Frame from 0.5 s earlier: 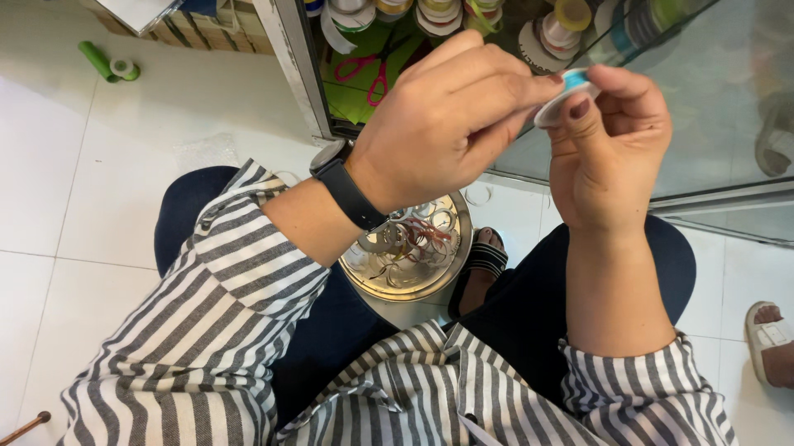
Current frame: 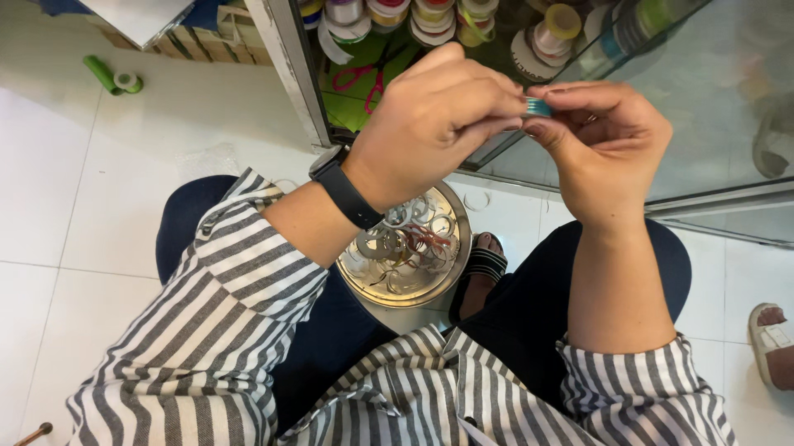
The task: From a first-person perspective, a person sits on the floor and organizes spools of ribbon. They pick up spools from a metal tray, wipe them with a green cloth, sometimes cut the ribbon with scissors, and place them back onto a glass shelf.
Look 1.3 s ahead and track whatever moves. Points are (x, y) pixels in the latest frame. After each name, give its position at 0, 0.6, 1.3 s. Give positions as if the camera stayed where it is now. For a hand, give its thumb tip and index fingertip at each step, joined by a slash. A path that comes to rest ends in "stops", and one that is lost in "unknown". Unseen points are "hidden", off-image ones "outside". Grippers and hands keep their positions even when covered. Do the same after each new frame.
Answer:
small white spool of turquoise ribbon: (536, 108) (554, 93) (540, 100)
left hand: (526, 127)/(522, 120) (525, 108)/(529, 102) (526, 116)/(519, 113)
right hand: (526, 128)/(556, 110) (563, 117)/(589, 85) (526, 126)/(564, 90)

